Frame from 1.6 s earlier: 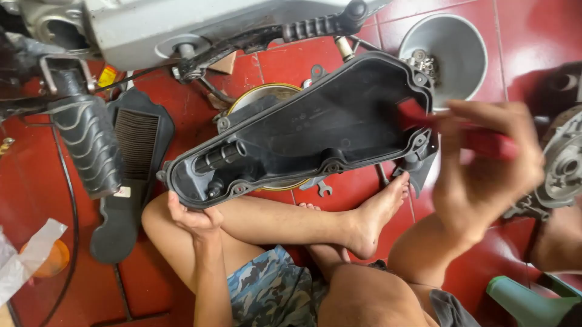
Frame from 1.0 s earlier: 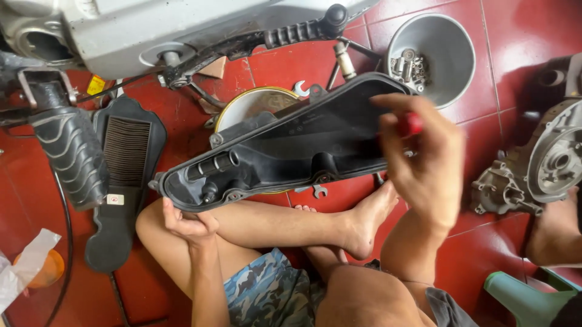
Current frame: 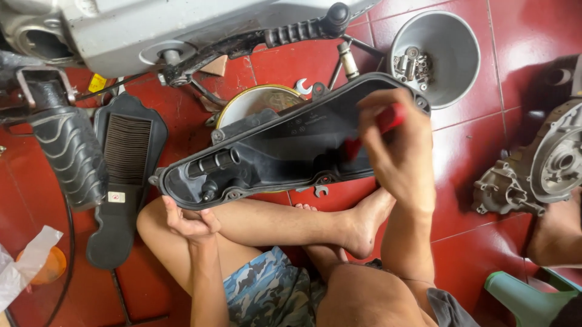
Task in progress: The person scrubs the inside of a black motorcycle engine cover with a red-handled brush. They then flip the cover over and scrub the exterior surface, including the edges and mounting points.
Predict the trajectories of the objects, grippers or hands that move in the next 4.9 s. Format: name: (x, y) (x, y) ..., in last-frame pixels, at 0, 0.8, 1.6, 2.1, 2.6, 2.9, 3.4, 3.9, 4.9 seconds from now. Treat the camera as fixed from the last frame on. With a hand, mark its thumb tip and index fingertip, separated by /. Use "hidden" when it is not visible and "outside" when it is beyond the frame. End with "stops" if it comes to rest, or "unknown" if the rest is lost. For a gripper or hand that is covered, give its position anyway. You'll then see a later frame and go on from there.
black plastic engine cover: (298, 148) (297, 150) (300, 149) (300, 147) (303, 143) (303, 142) (306, 139) (311, 135) (313, 135)
red-handled brush: (373, 132) (381, 129) (410, 116) (370, 127) (328, 145) (316, 135) (290, 157) (282, 153) (258, 179)
right hand: (369, 113)/(360, 110) (373, 109)/(372, 112) (398, 99)/(386, 95) (376, 109)/(374, 97) (324, 151)/(336, 133) (324, 143)/(338, 121) (282, 157)/(283, 161) (269, 157)/(276, 153) (249, 187)/(254, 177)

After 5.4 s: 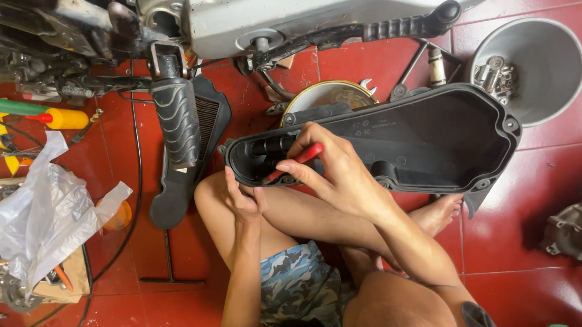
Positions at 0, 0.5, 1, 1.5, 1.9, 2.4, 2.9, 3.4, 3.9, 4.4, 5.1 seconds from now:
red-handled brush: (291, 163) (282, 152) (286, 163) (331, 146) (352, 157) (344, 150) (340, 141) (358, 138) (353, 141) (351, 145) (336, 145)
right hand: (283, 164)/(292, 154) (268, 157)/(280, 145) (274, 166)/(286, 157) (334, 150)/(344, 141) (363, 164)/(364, 153) (352, 158)/(358, 133) (343, 142)/(336, 117) (365, 139)/(354, 99) (359, 139)/(358, 105) (338, 154)/(347, 146) (326, 152)/(329, 145)

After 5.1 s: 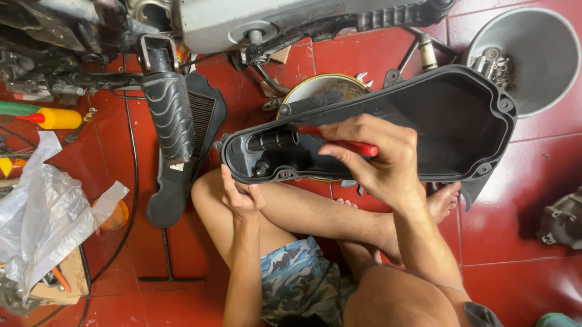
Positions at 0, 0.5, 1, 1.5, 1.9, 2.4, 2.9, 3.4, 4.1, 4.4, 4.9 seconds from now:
black plastic engine cover: (373, 132) (374, 130) (371, 131) (368, 133) (369, 135) (364, 135) (359, 135) (355, 138) (360, 136) stops
red-handled brush: (329, 137) (313, 142) (334, 133) (395, 133) (381, 131) (483, 129) (458, 130) (483, 136) outside (470, 135) (490, 132)
right hand: (320, 145)/(323, 137) (309, 150)/(310, 145) (327, 140)/(327, 131) (405, 144)/(413, 130) (378, 149)/(386, 143) (502, 155)/(485, 120) (468, 139)/(483, 141) (494, 120)/(488, 127) outside (460, 136)/(462, 134) (486, 127)/(481, 126)

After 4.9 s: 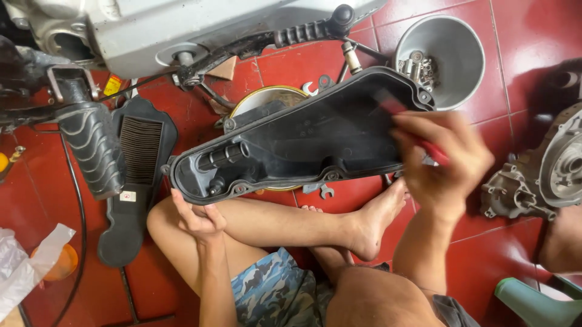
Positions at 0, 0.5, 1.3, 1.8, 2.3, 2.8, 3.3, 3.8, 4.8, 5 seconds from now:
red-handled brush: (407, 125) (426, 123) (355, 144) (383, 128) (342, 140) (348, 138) (354, 140) (381, 138) (360, 130) (400, 129)
left hand: (206, 204)/(172, 192) (207, 206)/(174, 194) (208, 202)/(175, 192) (207, 203)/(177, 191) (207, 200)/(175, 191) (208, 199)/(177, 190) (211, 198)/(185, 188) (211, 201)/(178, 190) stops
right hand: (404, 121)/(399, 121) (423, 117)/(420, 116) (348, 156)/(348, 153) (390, 134)/(378, 132) (342, 146)/(334, 143) (348, 147)/(339, 142) (351, 143)/(343, 141) (385, 141)/(380, 138) (360, 138)/(354, 131) (407, 133)/(409, 131)

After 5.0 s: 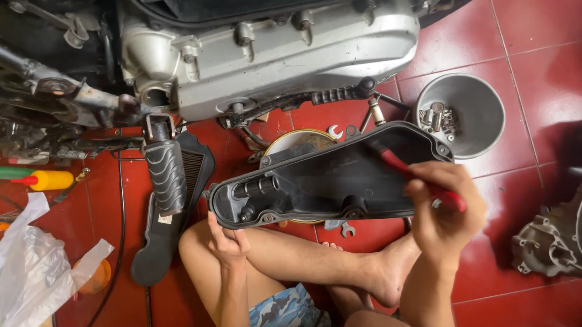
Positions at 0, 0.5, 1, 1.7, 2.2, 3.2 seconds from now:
red-handled brush: (411, 174) (369, 186) (383, 179) (396, 182) (382, 183) (424, 186)
right hand: (418, 178)/(419, 177) (370, 192)/(368, 190) (382, 185)/(375, 182) (397, 187)/(394, 182) (378, 190)/(374, 191) (437, 180)/(429, 177)

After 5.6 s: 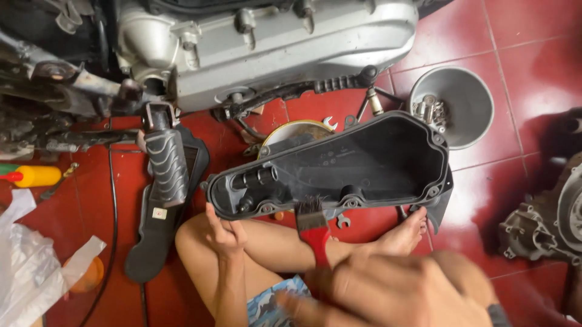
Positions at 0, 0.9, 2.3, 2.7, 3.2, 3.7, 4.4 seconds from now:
red-handled brush: (319, 250) (344, 182) (411, 165) (423, 167) (374, 176) (402, 167) (376, 169)
right hand: (345, 319)/(343, 322) (345, 177)/(344, 178) (412, 166)/(411, 166) (427, 167)/(424, 168) (386, 173)/(384, 171) (401, 166)/(402, 165) (383, 171)/(377, 173)

